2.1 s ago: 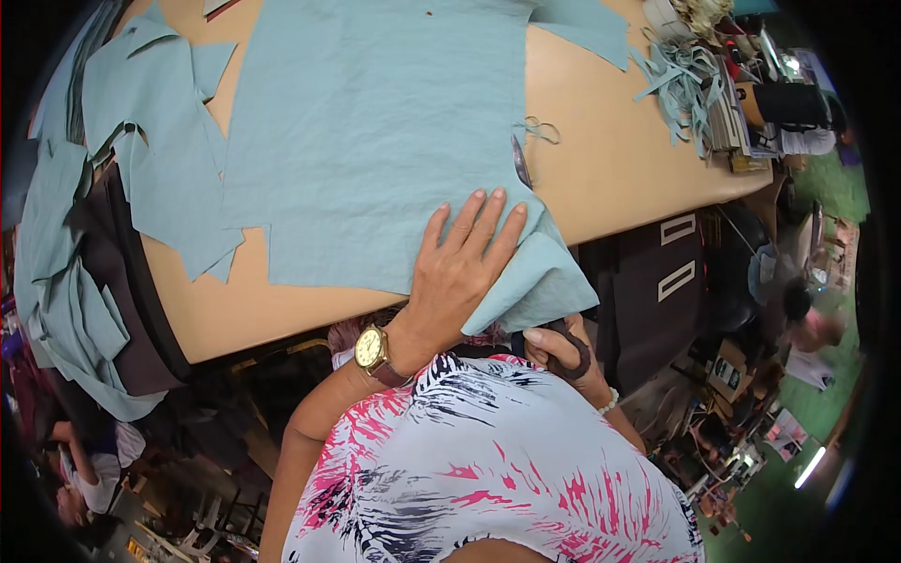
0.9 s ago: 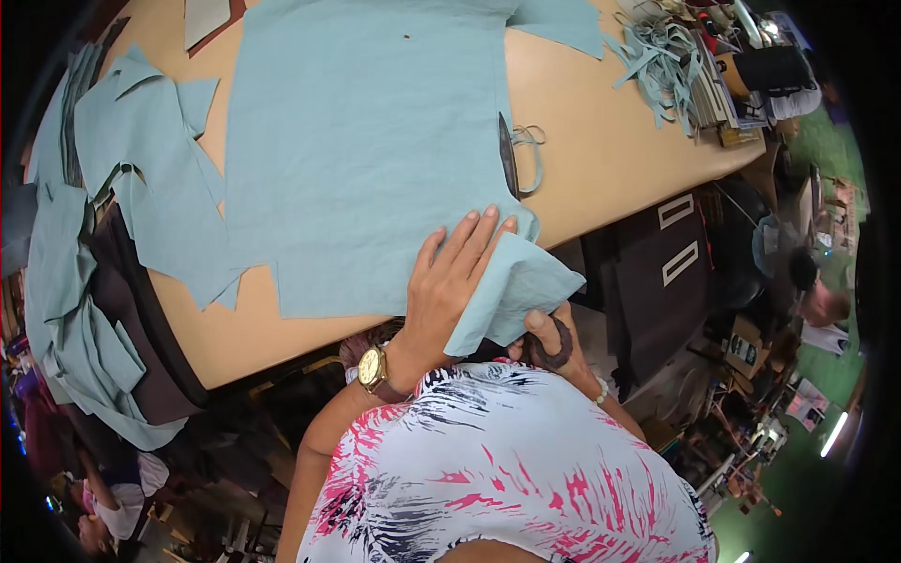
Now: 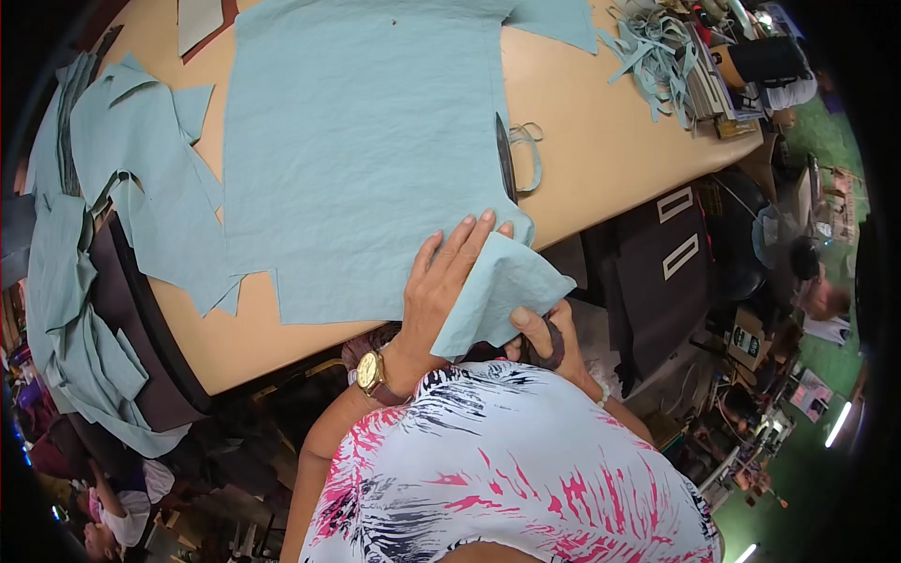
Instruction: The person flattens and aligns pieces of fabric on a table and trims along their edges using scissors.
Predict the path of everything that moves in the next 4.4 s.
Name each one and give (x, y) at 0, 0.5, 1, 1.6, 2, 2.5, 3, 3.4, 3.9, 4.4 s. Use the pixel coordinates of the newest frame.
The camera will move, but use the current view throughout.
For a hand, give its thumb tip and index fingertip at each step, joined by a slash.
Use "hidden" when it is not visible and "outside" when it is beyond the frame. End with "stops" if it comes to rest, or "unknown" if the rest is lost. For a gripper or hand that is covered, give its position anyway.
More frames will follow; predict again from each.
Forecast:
large light blue fabric piece: (373, 166) (372, 169) (371, 172) (370, 172) (365, 145) (287, 216) (293, 224) (270, 243) stops
large dark tailor's scissors: (521, 232) (519, 234) (516, 218) (515, 221) (518, 199) (461, 230) (463, 234) (468, 224) (445, 198) (442, 205)
left hand: (495, 280)/(505, 224) (491, 277)/(503, 224) (486, 295)/(498, 238) (484, 296)/(501, 240) (389, 138)/(359, 67) (301, 207)/(272, 197) (306, 116)/(267, 77) (371, 208)/(275, 156) (378, 225)/(359, 183) (377, 244)/(372, 198)
right hand: (510, 308)/(496, 307) (503, 314)/(498, 310) (517, 280)/(490, 281) (508, 280)/(491, 292) (521, 262)/(506, 272) (515, 307)/(511, 308) (517, 314)/(517, 318) (528, 285)/(521, 287) (535, 285)/(519, 278) (512, 289)/(503, 276)

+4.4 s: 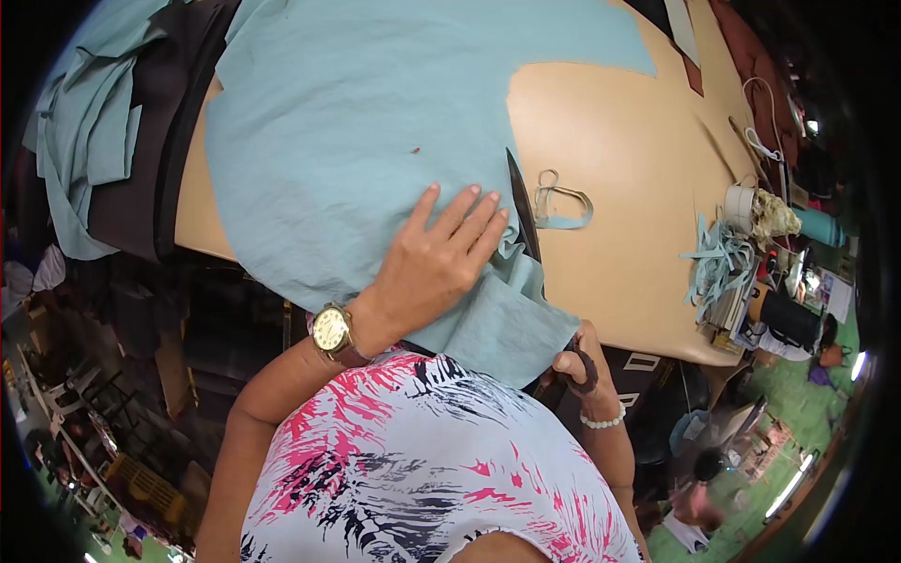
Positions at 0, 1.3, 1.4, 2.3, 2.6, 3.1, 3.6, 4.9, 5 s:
large light blue fabric piece: (383, 169) (385, 179) (386, 182) (386, 187) (385, 187) (384, 180) (407, 160) (406, 142) (406, 145)
large dark tailor's scissors: (536, 259) (535, 267) (534, 264) (536, 268) (535, 257) (528, 257) (520, 252) (509, 239) (509, 241)
left hand: (470, 246)/(500, 212) (472, 266)/(500, 234) (472, 272)/(500, 240) (472, 275)/(500, 244) (473, 278)/(498, 248) (480, 272)/(500, 231) (464, 156)/(476, 72) (469, 159)/(471, 72) (471, 160)/(470, 75)
right hand: (550, 359)/(531, 340) (546, 353)/(529, 338) (546, 346)/(527, 332) (530, 344)/(531, 340) (540, 334)/(531, 326) (523, 321)/(514, 310) (516, 320)/(507, 322) (500, 293)/(486, 313) (498, 294)/(484, 312)

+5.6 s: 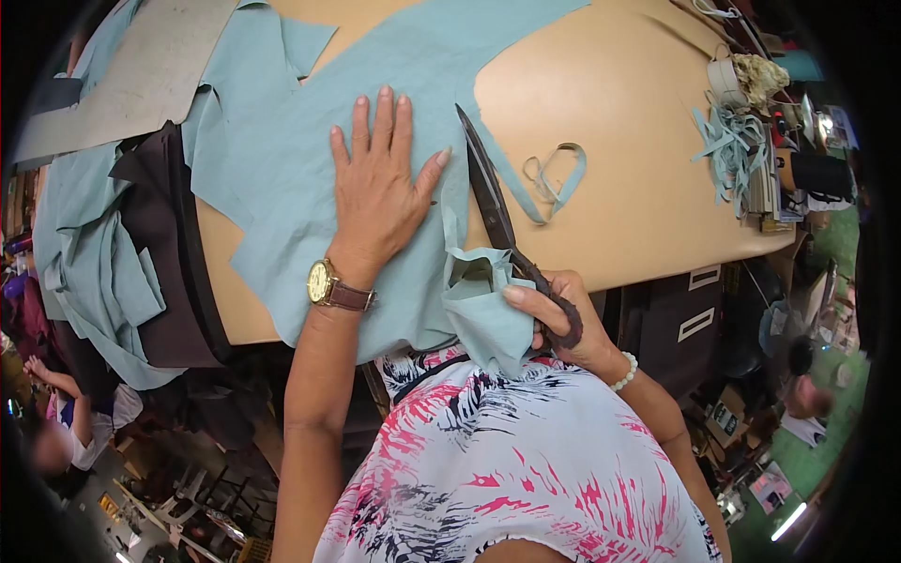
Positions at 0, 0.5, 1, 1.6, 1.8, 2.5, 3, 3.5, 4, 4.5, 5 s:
large light blue fabric piece: (383, 190) (383, 195) (381, 193) (384, 195) (389, 203) (420, 210) (421, 217) (422, 220) (422, 217) hidden hidden
large dark tailor's scissors: (503, 235) (494, 231) (486, 221) (485, 223) (486, 224) (527, 226) (525, 216) (521, 217) (511, 206) (510, 220) (511, 224)
left hand: (440, 157)/(402, 98) (441, 155)/(401, 105) (439, 156)/(405, 105) (439, 154)/(403, 111) (422, 130)/(414, 96) (447, 138)/(421, 75) (447, 139)/(412, 77) (447, 140)/(409, 74) (430, 127)/(404, 75) unknown
right hand: (506, 290)/(505, 312) (502, 283)/(500, 305) (493, 265)/(493, 294) (488, 269)/(485, 295) (492, 268)/(487, 292) (556, 280)/(563, 299) (560, 265)/(570, 286) (547, 269)/(566, 289) (539, 245)/(551, 276) (530, 262)/(542, 291) (526, 265)/(538, 293)

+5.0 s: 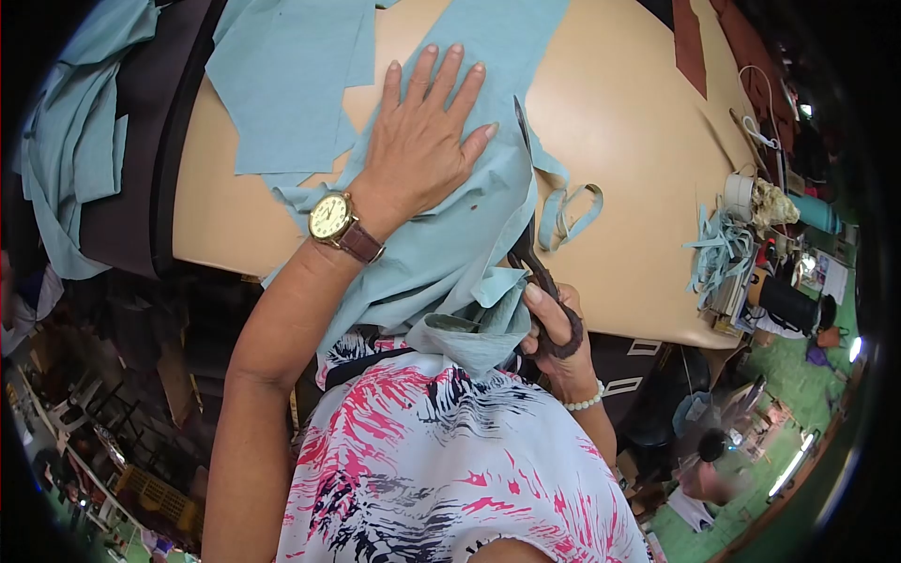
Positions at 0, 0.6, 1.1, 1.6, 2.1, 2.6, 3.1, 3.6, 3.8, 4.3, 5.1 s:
large light blue fabric piece: hidden (449, 200) (445, 211) (441, 207) (435, 191) (436, 190) (439, 203) (437, 206) (437, 208) (436, 159) (470, 194)
large dark tailor's scissors: (527, 239) (528, 235) (519, 246) (515, 244) (522, 235) (526, 217) (521, 219) (519, 222) (515, 229) (520, 217) (540, 222)
right hand: (528, 284)/(525, 314) (529, 278)/(515, 312) (512, 285)/(502, 317) (504, 284)/(496, 318) (517, 285)/(507, 316) (527, 258)/(507, 293) (515, 261)/(505, 299) (509, 265)/(498, 297) (501, 266)/(491, 298) (504, 273)/(497, 299) (533, 314)/(517, 316)

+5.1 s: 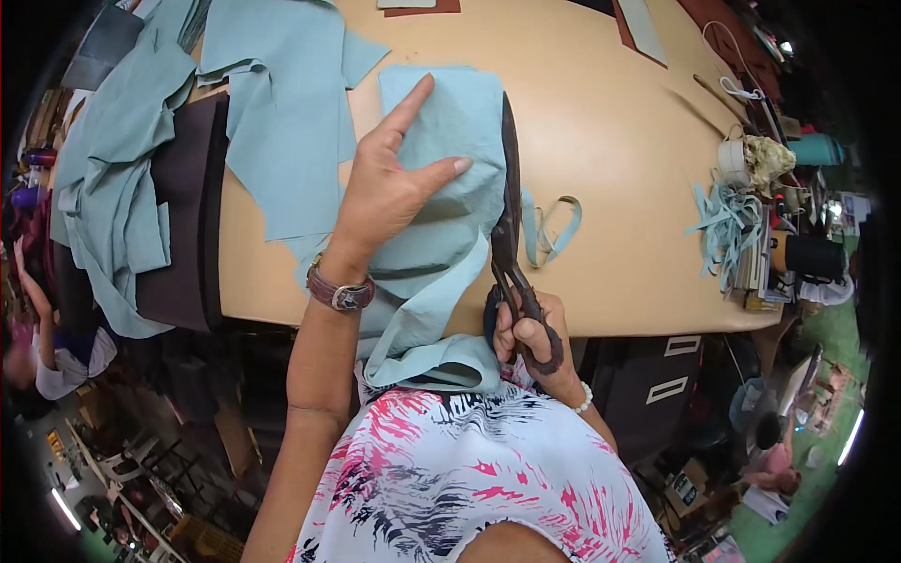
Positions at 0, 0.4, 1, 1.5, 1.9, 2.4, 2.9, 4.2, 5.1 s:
large light blue fabric piece: (434, 232) (437, 246) (441, 252) (442, 255) (443, 258) (441, 248) (445, 246) (447, 257) (454, 231)
large dark tailor's scissors: (505, 242) (507, 244) (511, 246) (514, 252) (514, 255) (516, 262) (519, 256) (521, 258) (521, 246)
left hand: (468, 164)/(431, 87) (468, 181)/(439, 95) (473, 194)/(447, 102) unknown
right hand: (509, 322)/(504, 328) (508, 322)/(503, 326) (508, 330)/(500, 329) (504, 326)/(504, 334) (499, 325)/(505, 336) (493, 330)/(507, 343) (505, 341)/(507, 342) (513, 357)/(503, 339) (496, 332)/(508, 335)

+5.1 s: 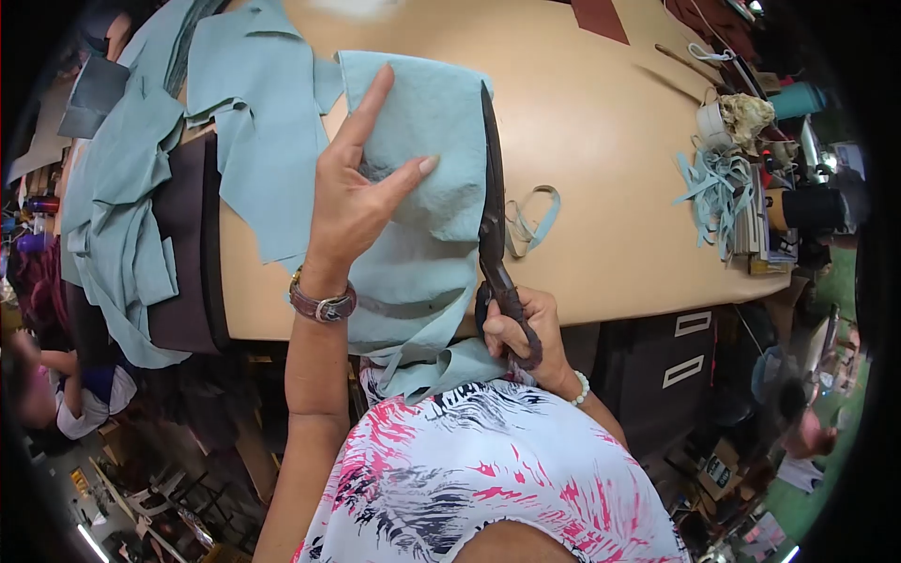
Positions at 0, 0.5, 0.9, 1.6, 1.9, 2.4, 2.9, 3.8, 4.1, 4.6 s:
large light blue fabric piece: (420, 228) (370, 181) (373, 195) (371, 211) (375, 217) hidden hidden (402, 214) (407, 212) (414, 218)
large dark tailor's scissors: (493, 236) (448, 153) (454, 175) (455, 200) (458, 204) (458, 209) (462, 208) (477, 192) stops
left hand: (426, 160)/(390, 72) (340, 28)/outside (360, 64)/(320, 7) (370, 129)/(315, 52) (380, 144)/(319, 64) unknown
right hand: (478, 323)/(493, 325) (441, 239)/(468, 244) (461, 269)/(466, 272) (461, 300)/(465, 293) (457, 300)/(463, 295) (451, 302)/(467, 299) (449, 304)/(469, 300) (459, 277)/(466, 276) (454, 275)/(469, 280) (452, 272)/(471, 278)

